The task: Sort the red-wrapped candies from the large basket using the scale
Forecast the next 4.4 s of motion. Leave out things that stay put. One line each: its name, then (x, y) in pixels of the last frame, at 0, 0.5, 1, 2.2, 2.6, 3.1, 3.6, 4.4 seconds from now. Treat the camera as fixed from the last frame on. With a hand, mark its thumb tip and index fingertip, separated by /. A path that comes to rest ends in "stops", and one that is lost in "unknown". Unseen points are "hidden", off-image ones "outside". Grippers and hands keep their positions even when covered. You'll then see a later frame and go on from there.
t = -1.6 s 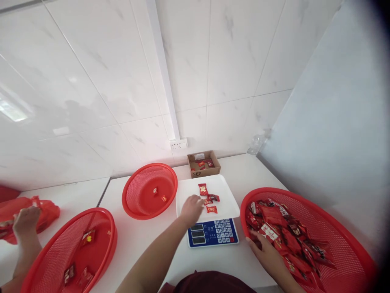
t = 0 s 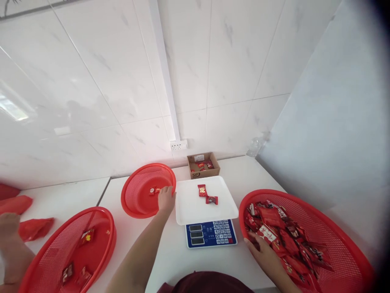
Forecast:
orange-red wrapped candy: (178, 194) (162, 190) stops
dark red wrapped candy: (211, 199) (203, 198) (140, 195) stops
white packet with red print: (268, 234) (268, 234) (268, 234) (268, 234) (288, 233) (244, 221) (205, 211) (195, 198)
orange-red snack packet: (271, 216) (271, 216) (271, 216) (271, 216) (271, 216) (260, 219) (232, 233) (211, 257)
dark red candy with white print: hidden hidden hidden hidden hidden (278, 231) (250, 231) (244, 245)
left hand: (176, 193)/(174, 188) (202, 205)/(208, 203) (201, 197)/(204, 189) (162, 210)/(161, 202) (198, 227)/(199, 223) (228, 231)/(228, 224) (206, 210)/(201, 204) (207, 258)/(209, 252)
right hand: (246, 239)/(246, 235) (247, 239)/(246, 235) (246, 239)/(246, 235) (260, 242)/(263, 225) (280, 229)/(277, 228) (273, 219)/(270, 213) (239, 229)/(235, 220) (227, 241)/(229, 249)

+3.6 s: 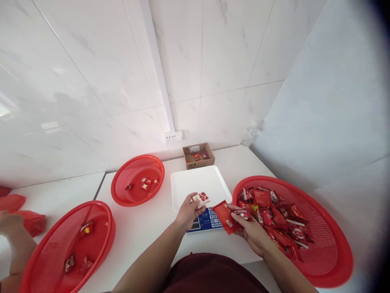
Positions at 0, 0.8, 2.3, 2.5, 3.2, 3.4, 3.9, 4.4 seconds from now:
white packet with red print: (200, 199) (191, 186) stops
orange-red snack packet: (225, 216) (206, 239) (206, 188) stops
dark red candy with white print: (242, 214) (235, 226) (213, 221) (206, 236) (191, 219) (175, 211) (178, 213) (181, 216)
left hand: (201, 197)/(196, 193) (202, 240)/(204, 235) (199, 234)/(198, 223) (208, 238)/(208, 235) (193, 214)/(191, 215) (178, 207)/(177, 205) (178, 209)/(178, 207) (182, 212)/(182, 210)
right hand: (232, 213)/(229, 205) (221, 224)/(223, 231) (205, 224)/(206, 223) (201, 249)/(198, 242) (225, 222)/(225, 230) (256, 226)/(250, 222) (264, 233)/(260, 231) (264, 229)/(262, 223)

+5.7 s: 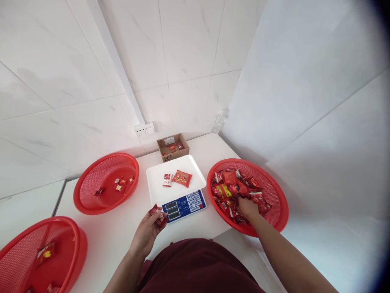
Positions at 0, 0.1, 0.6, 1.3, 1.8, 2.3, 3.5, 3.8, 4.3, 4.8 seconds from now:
dark red candy with white print: (158, 216) (159, 216) (160, 214) (164, 193) (168, 184) (166, 180) stops
red packet with gray picture: hidden hidden (247, 194) (227, 191) (220, 193) (192, 216) (176, 192) (175, 185) stops
left hand: (161, 210)/(161, 209) (161, 210)/(161, 208) (162, 209)/(162, 207) (171, 196)/(169, 190) (172, 193)/(175, 186) (183, 221)/(186, 220) (171, 217)/(171, 218) (169, 218)/(170, 219) (165, 216)/(166, 228) (168, 219)/(169, 231)
right hand: (238, 204)/(236, 202) (239, 205)/(235, 202) (245, 193)/(242, 188) (227, 193)/(226, 187) (220, 195)/(218, 190) (196, 213)/(193, 207) (179, 199)/(174, 191) (177, 194)/(174, 187) (221, 201)/(221, 197) (222, 209)/(225, 205)

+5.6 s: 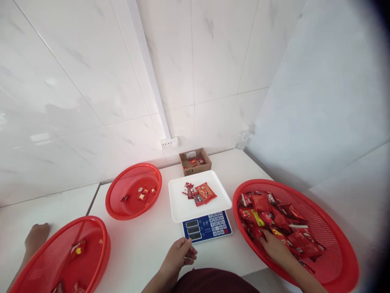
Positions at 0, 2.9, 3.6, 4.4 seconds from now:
large red packet with yellow characters: (253, 217) (214, 236) (222, 246) hidden
left hand: (193, 236)/(192, 249) (202, 226)/(205, 232) (210, 227)/(206, 238) (183, 225)/(182, 236)
right hand: (260, 235)/(256, 234) (220, 224)/(223, 239) (225, 230)/(221, 243) (278, 222)/(282, 215)

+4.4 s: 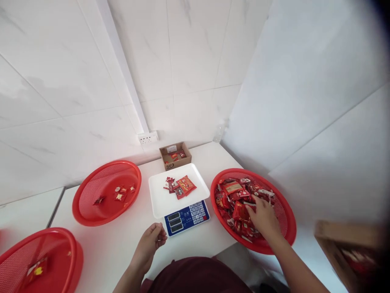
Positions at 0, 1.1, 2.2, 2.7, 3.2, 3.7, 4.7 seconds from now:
dark red candy with white print: (172, 187) (172, 187) (172, 187) (169, 182) (148, 185) hidden hidden
left hand: (163, 222)/(163, 232) (120, 212)/(117, 211) (106, 224)/(108, 228) (171, 186)/(169, 183) (148, 184)/(148, 184) (150, 195)/(152, 187) (138, 186)/(140, 183)
right hand: (245, 204)/(248, 197) (226, 216)/(231, 207) (225, 214)/(230, 205) (215, 216)/(220, 204) stops

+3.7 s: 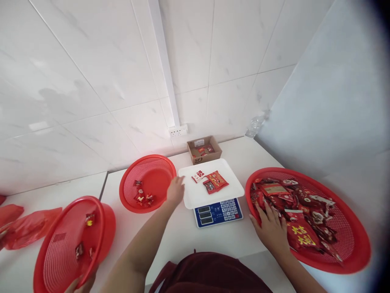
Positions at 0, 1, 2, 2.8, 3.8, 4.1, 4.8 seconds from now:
white packet with red print: (198, 177) (198, 177) (165, 170) (166, 181) hidden hidden hidden
orange-red snack packet: (217, 181) (217, 181) (217, 181) (213, 180) (163, 184) stops
left hand: (183, 185)/(184, 178) (171, 176)/(172, 173) (170, 171)/(169, 165) (209, 185)/(218, 178) (171, 192)/(169, 185) (178, 194)/(176, 185) (231, 222)/(229, 212)
right hand: (253, 215)/(257, 205) (253, 215)/(257, 206) (253, 215)/(257, 205) (253, 216)/(257, 205) (258, 214)/(260, 203) (269, 214)/(272, 204) (243, 214)/(238, 211)

